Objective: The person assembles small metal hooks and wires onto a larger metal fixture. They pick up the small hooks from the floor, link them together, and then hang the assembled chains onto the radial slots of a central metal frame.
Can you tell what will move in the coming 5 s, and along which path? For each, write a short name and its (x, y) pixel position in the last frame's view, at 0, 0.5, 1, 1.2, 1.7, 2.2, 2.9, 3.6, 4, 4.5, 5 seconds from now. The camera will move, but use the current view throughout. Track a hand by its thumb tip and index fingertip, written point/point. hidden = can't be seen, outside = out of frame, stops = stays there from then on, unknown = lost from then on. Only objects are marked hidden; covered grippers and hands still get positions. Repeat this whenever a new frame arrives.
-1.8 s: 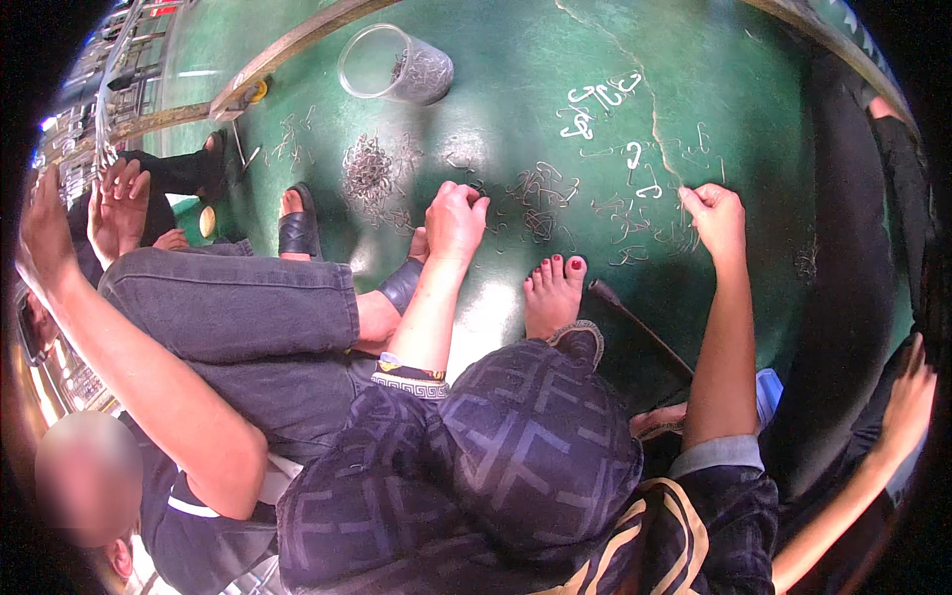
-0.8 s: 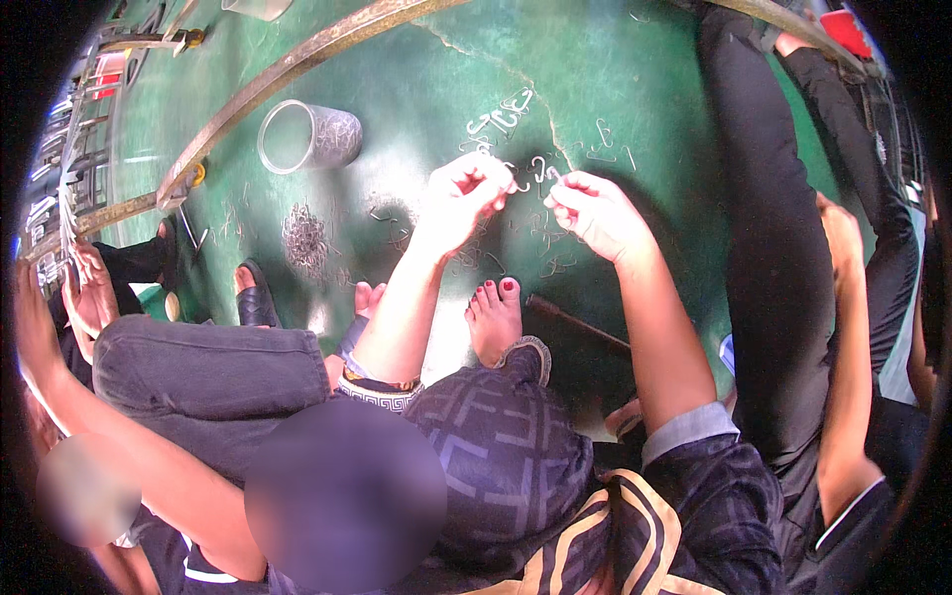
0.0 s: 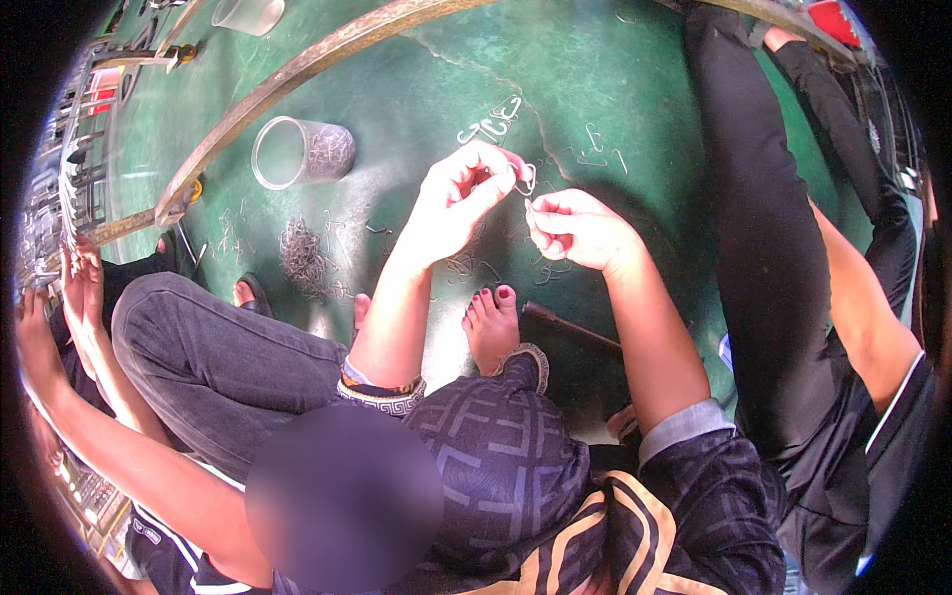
small silver metal hook: (524, 189) (519, 202) (503, 198) (498, 196) (492, 200) hidden hidden hidden hidden (601, 170) (587, 160)
small silver metal hook: (530, 174) (530, 174) (530, 174) (530, 174) (517, 183) (549, 185) (552, 171) (569, 171) (573, 170) (609, 151) hidden
thin dark bent wire: (519, 177) (516, 188) (500, 186) (490, 183) (486, 193) (476, 196) (521, 192) (556, 183) (563, 179) hidden hidden
left hand: (511, 182)/(512, 180) (507, 194)/(509, 192) (494, 187)/(494, 185) (484, 186)/(483, 183) (478, 191)/(475, 191) (464, 187)/(461, 189) (508, 190)/(511, 187) (546, 190)/(551, 185) (553, 187)/(555, 179) (549, 273)/(547, 271) (563, 274)/(560, 270)
right hand: (536, 215)/(534, 221) (531, 218)/(530, 225) (535, 201)/(535, 195) (540, 185)/(536, 159) (532, 190)/(526, 176) (554, 195)/(555, 193) (553, 156)/(550, 153) (561, 151)/(560, 141) (560, 146)/(559, 139) (584, 132)/(597, 127) (588, 133)/(591, 122)

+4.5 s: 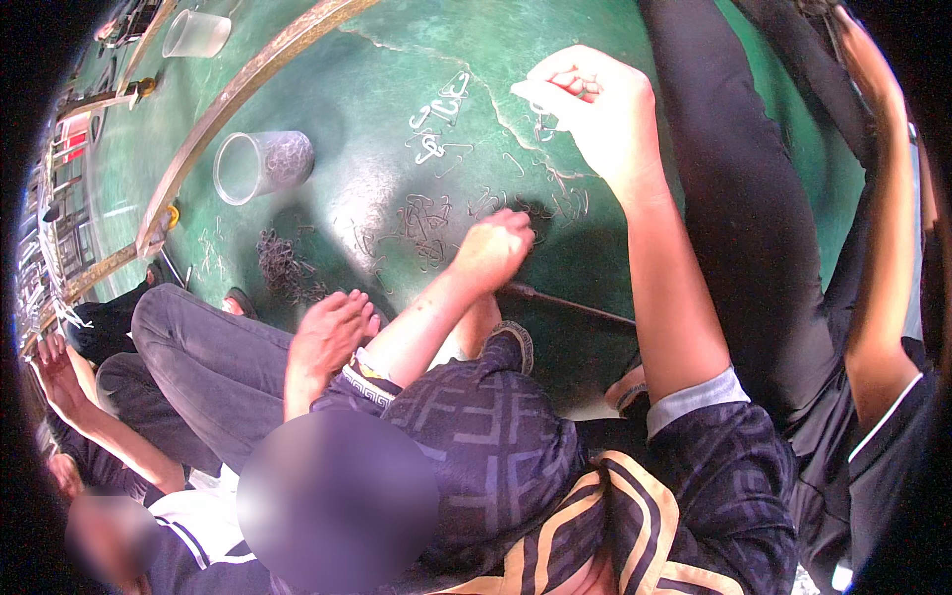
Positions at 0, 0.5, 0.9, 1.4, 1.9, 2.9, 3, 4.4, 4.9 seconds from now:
small silver metal hook: (544, 131) (531, 124) (500, 146) (467, 155) hidden hidden hidden hidden hidden
small silver metal hook: (461, 85) (461, 85) (461, 85) (461, 85) (461, 85) (437, 78) (437, 80) (380, 115) (342, 119)
left hand: (520, 246)/(518, 244) (536, 245)/(533, 241) (454, 138)/(455, 134) (437, 128)/(436, 122) (422, 156)/(421, 152) (442, 176)/(437, 171) (443, 178)/(438, 173) (444, 144)/(440, 132) (305, 219)/(306, 222)
right hand: (520, 94)/(534, 87) (527, 95)/(529, 84) (493, 117)/(493, 78) (462, 133)/(461, 93) (469, 97)/(483, 80) (469, 85)/(469, 79) (469, 85)/(470, 79) (451, 116)/(448, 105) (437, 112)/(434, 101)

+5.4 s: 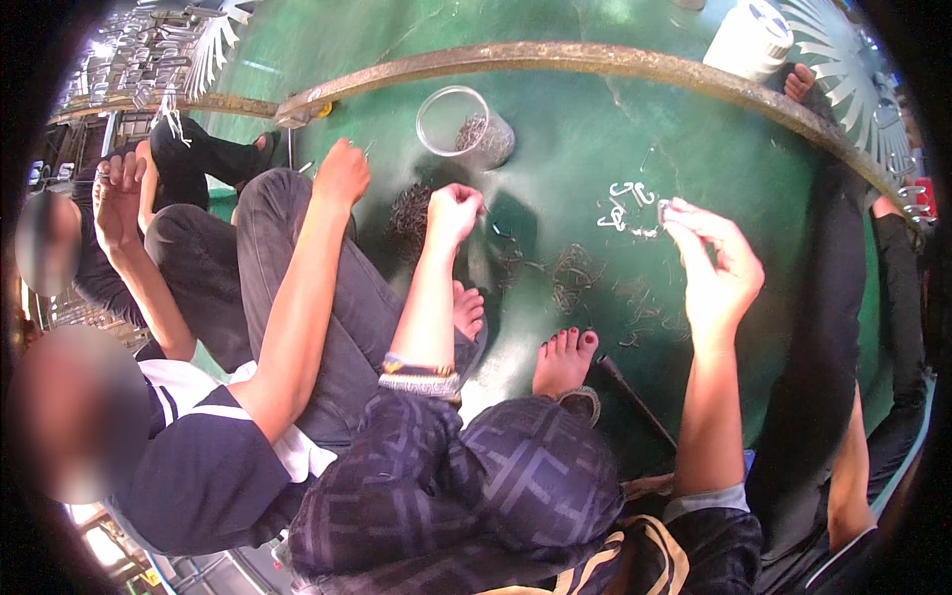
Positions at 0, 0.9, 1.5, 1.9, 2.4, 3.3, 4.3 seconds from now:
small silver metal hook: hidden (638, 238) (678, 263) hidden hidden hidden hidden
small silver metal hook: hidden (650, 228) (685, 236) hidden hidden hidden hidden
small silver metal hook: (662, 213) (690, 234) (773, 285) (789, 309) (798, 288) (780, 284) (771, 287)
left hand: (477, 197)/(476, 199) (636, 196)/(639, 193) (677, 190)/(675, 183) (694, 190)/(693, 186) (704, 180)/(701, 172) (679, 173)/(682, 166) (677, 172)/(674, 169)
right hand: (672, 224)/(680, 214) (661, 235)/(667, 227) (783, 215)/(797, 197) (872, 172)/(873, 159) (865, 158)/(869, 150) (857, 150)/(860, 131) (861, 132)/(858, 111)

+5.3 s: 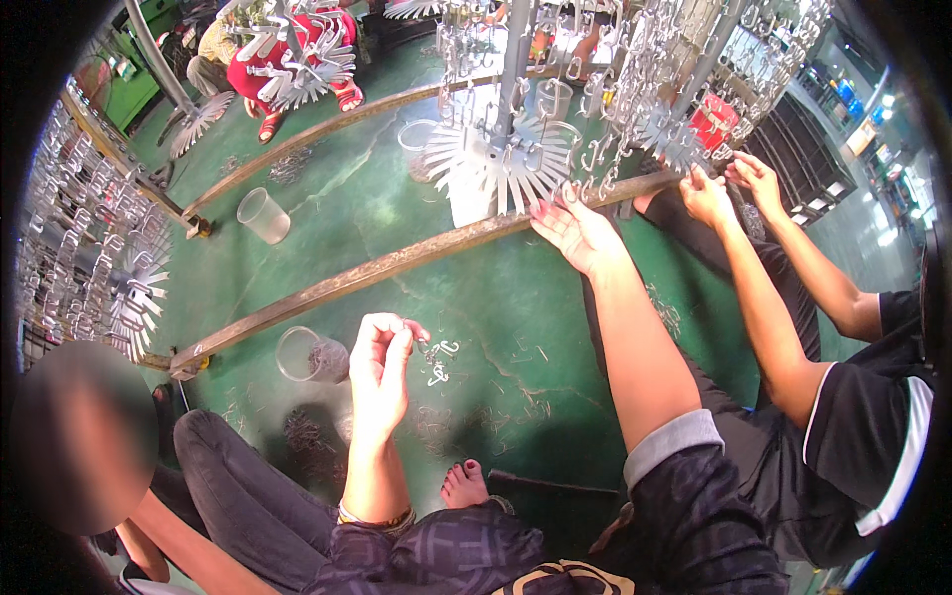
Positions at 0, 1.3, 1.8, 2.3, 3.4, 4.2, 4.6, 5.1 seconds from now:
small silver metal hook: (428, 353) (479, 278) hidden hidden hidden (582, 117) hidden hidden
small silver metal hook: hidden (604, 195) (610, 197) (637, 200) (655, 239) (653, 242) (662, 243) (662, 255)
left hand: (409, 330)/(406, 330) (470, 262)/(466, 250) (551, 104)/(540, 97) (611, 92)/(599, 81) (571, 62)/(560, 60) (588, 51)/(575, 48) (621, 106)/(610, 96) (566, 62)/(555, 57)
right hand: (566, 188)/(551, 192) (618, 90)/(621, 88) (647, 91)/(647, 88) (710, 129)/(712, 123) (691, 163)/(697, 157) (690, 161)/(694, 158) (695, 164)/(701, 159) (695, 178)/(701, 170)

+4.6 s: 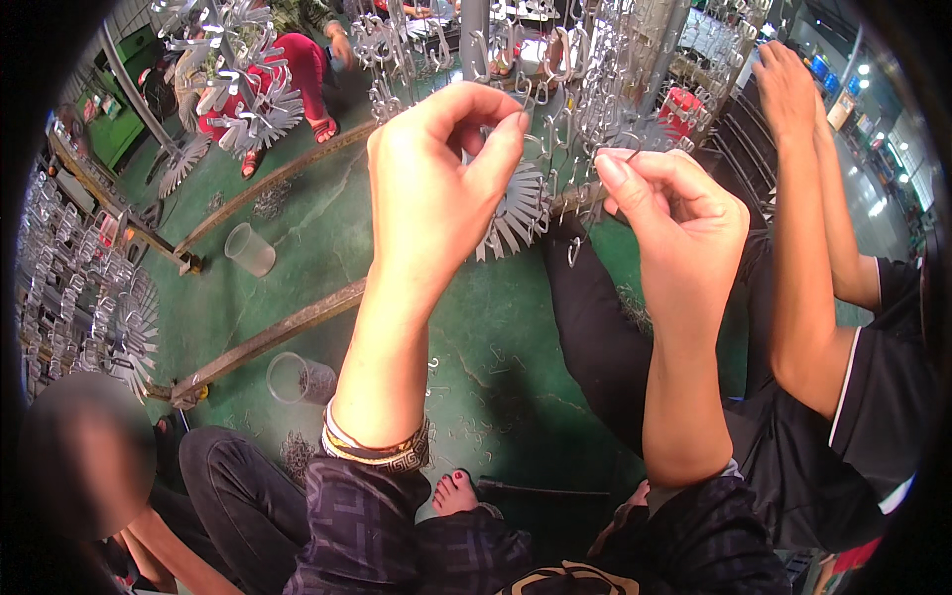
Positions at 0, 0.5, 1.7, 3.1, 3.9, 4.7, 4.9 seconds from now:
small silver metal hook: (574, 253) (575, 265) (440, 364) (486, 410) hidden (485, 411) (485, 411)
left hand: (518, 124)/(508, 115) (466, 90)/(457, 86) (468, 375)/(457, 337) (437, 508)/(430, 507) (416, 495)/(414, 496) (379, 445)/(376, 446) (378, 434)/(374, 435)
right hand: (602, 168)/(609, 161) (601, 182)/(609, 173) (442, 325)/(443, 327) (485, 427)/(498, 431) (475, 409)/(486, 410) (412, 488)/(412, 486) (412, 483)/(413, 481)

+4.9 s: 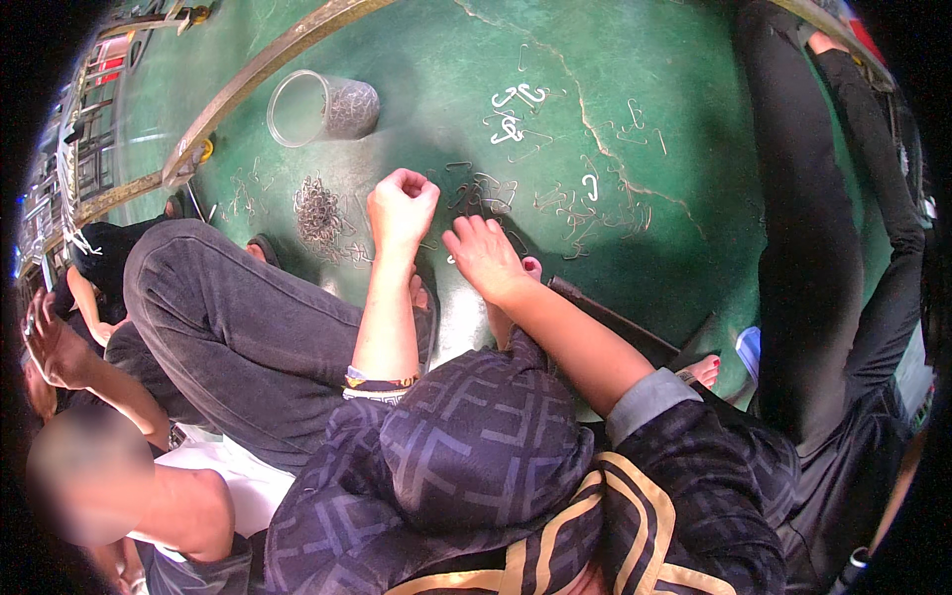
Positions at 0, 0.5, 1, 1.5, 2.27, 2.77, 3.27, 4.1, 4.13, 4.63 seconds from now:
small silver metal hook: (591, 186) (591, 186) (585, 187) (580, 188) (568, 150) (560, 155) (581, 137) (551, 153) (550, 153) (531, 146)
thin dark bent wire: hidden (462, 170) (499, 159) (510, 158) (542, 178) (555, 163) (550, 163) (540, 163) (541, 160) hidden
thin dark bent wire: hidden hidden hidden hidden hidden hidden hidden (485, 161) (497, 157) (522, 150)
left hand: (428, 185)/(422, 185) (453, 168)/(446, 170) (485, 146)/(479, 148) (504, 152)/(494, 154) (531, 173)/(528, 171) (527, 170)/(528, 162) (484, 238)/(479, 237) (473, 170)/(477, 162) (482, 167)/(485, 160) (518, 163)/(516, 153)
right hand: (461, 257)/(463, 252) (472, 195)/(487, 191) (519, 173)/(530, 168) (587, 189)/(596, 187) (582, 148)/(577, 140) (574, 148)/(569, 121) (588, 137)/(583, 105) (561, 154)/(542, 108) (559, 155)/(539, 107) (538, 164)/(515, 106)

